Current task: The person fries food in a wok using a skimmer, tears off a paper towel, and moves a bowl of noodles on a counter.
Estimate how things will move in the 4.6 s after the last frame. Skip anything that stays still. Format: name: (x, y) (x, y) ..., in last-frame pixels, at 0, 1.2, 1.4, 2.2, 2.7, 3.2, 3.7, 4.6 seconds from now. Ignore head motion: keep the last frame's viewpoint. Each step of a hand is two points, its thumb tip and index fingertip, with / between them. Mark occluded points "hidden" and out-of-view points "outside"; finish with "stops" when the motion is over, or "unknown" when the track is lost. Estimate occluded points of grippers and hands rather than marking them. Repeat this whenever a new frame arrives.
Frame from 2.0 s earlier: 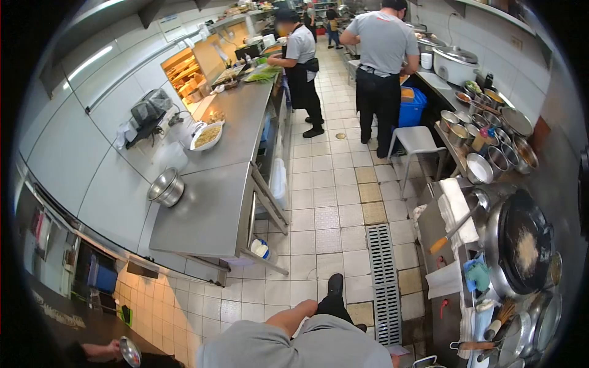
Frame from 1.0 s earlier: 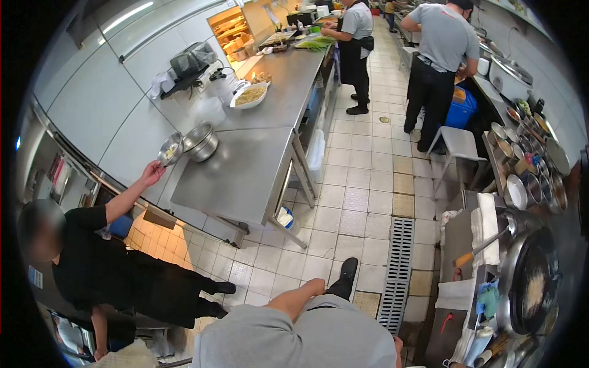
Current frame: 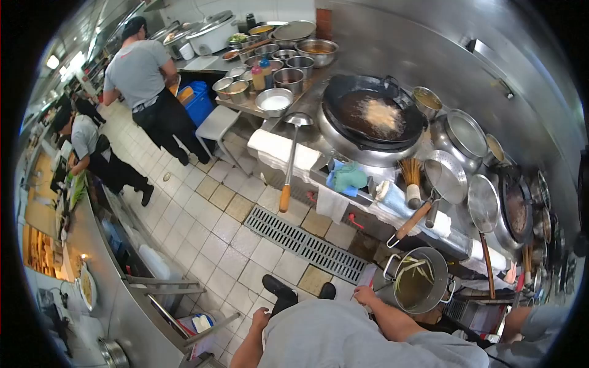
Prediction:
left hand: (269, 314)/(268, 310) (202, 300)/(202, 299) (201, 296)/(202, 297) (169, 243)/(171, 246) (140, 225)/(142, 226) (106, 217)/(105, 217) (84, 240)/(82, 244) (88, 255)/(89, 260)
right hand: (356, 295)/(355, 292) (263, 246)/(267, 243) (247, 230)/(251, 228) (194, 184)/(196, 182) (167, 172)/(168, 171) (146, 177)/(147, 175) (121, 184)/(121, 183) (79, 223)/(77, 222)

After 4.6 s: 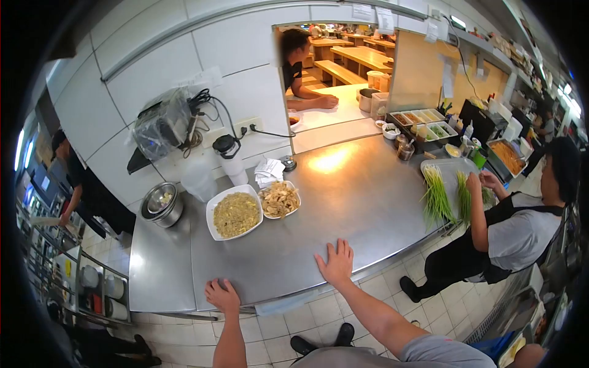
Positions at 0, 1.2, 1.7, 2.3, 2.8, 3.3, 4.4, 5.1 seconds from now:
right hand: (321, 256)/(332, 244) (315, 258)/(324, 249) (314, 259)/(323, 249) (314, 259)/(322, 249) (315, 259)/(323, 250) (315, 259)/(323, 250) (311, 260)/(319, 252) (314, 263)/(324, 253)

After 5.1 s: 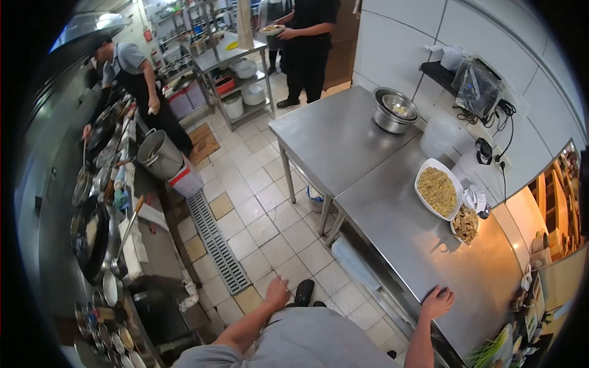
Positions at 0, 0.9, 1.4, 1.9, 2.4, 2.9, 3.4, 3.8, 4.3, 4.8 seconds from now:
white bowl of noodles with vegetables: (272, 29) (272, 29) (272, 29) (272, 29) (272, 29) (272, 29) (272, 29) (272, 29) (272, 29) (422, 242)
left hand: (289, 291)/(287, 283) (266, 348)/(264, 347) (256, 347)/(253, 344) (242, 343)/(240, 339) (234, 336)/(234, 332) (235, 336)/(234, 332) (238, 336)/(237, 332) (241, 333)/(240, 329) (242, 327)/(241, 323) (253, 330)/(250, 324)
right hand: (441, 288)/(450, 290) (395, 305)/(405, 296) (349, 331)/(351, 329) (320, 327)/(323, 324) (323, 335)/(328, 333) (318, 330)/(324, 328) (323, 326)/(328, 324) (327, 325)/(331, 323) (395, 278)/(406, 279) (414, 263)/(422, 258)

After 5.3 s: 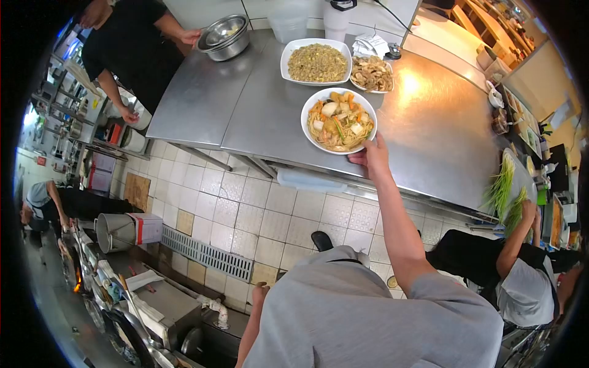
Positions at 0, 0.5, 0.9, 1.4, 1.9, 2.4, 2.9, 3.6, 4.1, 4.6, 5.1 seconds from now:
white bowl of noodles with vegetables: (339, 121) (341, 115) (337, 113) (336, 118) (413, 121) (459, 68) (459, 68) (450, 83) (384, 107) (315, 110) (236, 140)
left hand: (268, 287)/(264, 283) (259, 279)/(256, 277) (237, 264)/(238, 262) (221, 200)/(223, 192) (263, 129)/(260, 114) (284, 113)/(279, 104) (284, 116)/(280, 105) (283, 114)/(278, 104) (274, 120)/(269, 110) (209, 189)/(204, 179) (208, 280)/(209, 280)
right hand: (365, 142)/(370, 132) (361, 157)/(361, 152) (351, 138)/(355, 138) (349, 150)/(361, 148) (420, 156)/(423, 153) (424, 104)/(420, 102) (397, 80)/(393, 80) (449, 106)/(449, 104) (397, 148)/(398, 144) (341, 138)/(340, 135) (199, 164)/(205, 161)

